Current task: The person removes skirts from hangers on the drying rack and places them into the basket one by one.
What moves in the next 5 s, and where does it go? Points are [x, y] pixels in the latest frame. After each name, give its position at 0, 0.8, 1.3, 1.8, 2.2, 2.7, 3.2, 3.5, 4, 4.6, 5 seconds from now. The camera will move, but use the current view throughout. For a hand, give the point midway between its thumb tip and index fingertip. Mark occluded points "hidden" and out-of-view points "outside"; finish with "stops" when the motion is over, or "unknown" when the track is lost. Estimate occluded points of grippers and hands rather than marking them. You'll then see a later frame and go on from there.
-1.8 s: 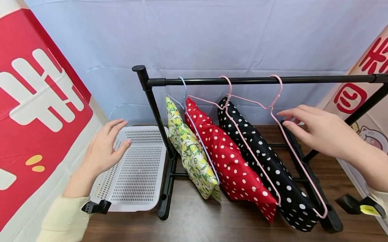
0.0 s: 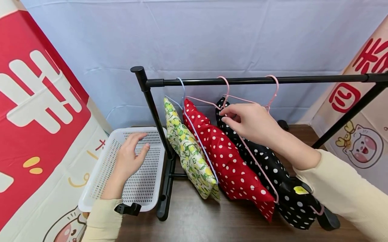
lemon print skirt: [191, 154] [191, 154] [191, 154] [191, 154] [191, 154] [191, 154] [190, 153] [191, 152] [194, 150] [197, 150] [199, 150]
light blue wire hanger: [184, 114] [184, 114] [184, 114] [184, 114] [184, 114] [182, 110] [183, 109] [185, 106] [188, 103] [193, 101] [198, 102]
left hand: [152, 139] [164, 144] [168, 148] [171, 150] [175, 151] [180, 155] [181, 156] [181, 156] [184, 155] [186, 153] [189, 153]
right hand: [227, 117] [202, 115] [194, 113] [189, 112] [187, 112] [186, 112] [187, 109] [190, 107] [191, 104] [195, 102] [199, 102]

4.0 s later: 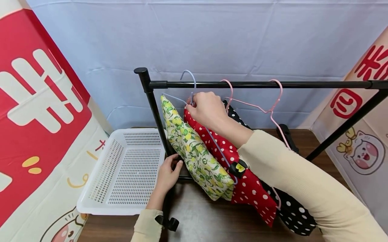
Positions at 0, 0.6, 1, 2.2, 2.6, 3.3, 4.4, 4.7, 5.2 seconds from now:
lemon print skirt: [195, 153] [198, 152] [201, 153] [202, 155] [199, 154] [189, 154] [173, 152] [166, 149] [160, 147]
light blue wire hanger: [191, 106] [197, 103] [202, 104] [214, 106] [218, 107] [217, 109] stops
left hand: [185, 157] [187, 155] [190, 155] [180, 154] [173, 154] [159, 150] [126, 145] [115, 138] [99, 130]
right hand: [193, 106] [198, 104] [202, 104] [214, 107] [217, 110] [215, 112] [213, 112] [213, 112] [217, 117]

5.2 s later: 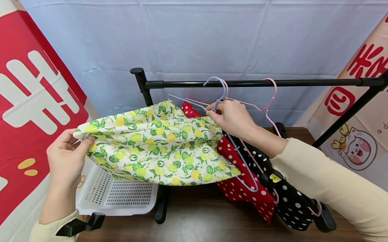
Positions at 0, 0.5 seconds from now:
lemon print skirt: [158, 147] [137, 142]
left hand: [96, 131] [83, 125]

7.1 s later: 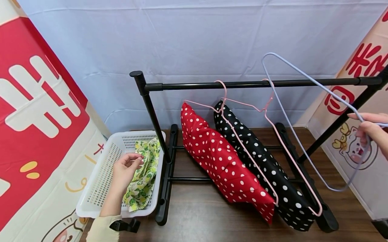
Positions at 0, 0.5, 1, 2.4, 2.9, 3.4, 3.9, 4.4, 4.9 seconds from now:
light blue wire hanger: [361, 122] hidden hidden [332, 134] [317, 127] [307, 119] [300, 108] [292, 105] [289, 109]
left hand: [145, 157] [147, 156] [150, 158] [160, 157] [166, 159] [173, 160] stops

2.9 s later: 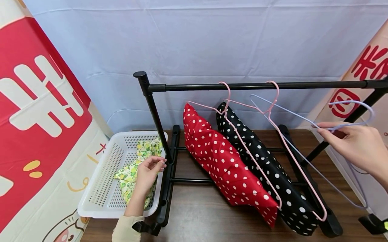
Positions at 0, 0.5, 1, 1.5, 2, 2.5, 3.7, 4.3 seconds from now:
light blue wire hanger: [323, 130] [312, 121] [305, 111] [297, 107] [294, 111] [291, 113] stops
left hand: [168, 160] [175, 161] [176, 162] [176, 162] [176, 163] [176, 162] [178, 158] [180, 156]
right hand: [323, 128] [316, 129] [311, 118] [300, 112] [297, 115] [293, 115] [301, 115] [285, 119]

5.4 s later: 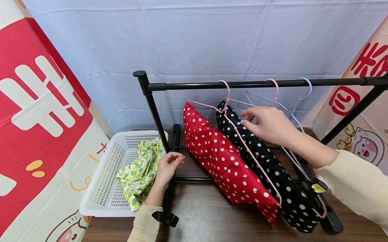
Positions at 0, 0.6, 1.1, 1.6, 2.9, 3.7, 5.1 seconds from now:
red polka dot skirt: [229, 163] [229, 163] [229, 163] [229, 163] [230, 162] [230, 161] [220, 159]
left hand: [187, 157] [189, 159] [191, 160] [192, 161] [194, 162] [198, 161] [205, 163]
right hand: [246, 119] [233, 117] [228, 116] [225, 113] [227, 109] [226, 109] [222, 106]

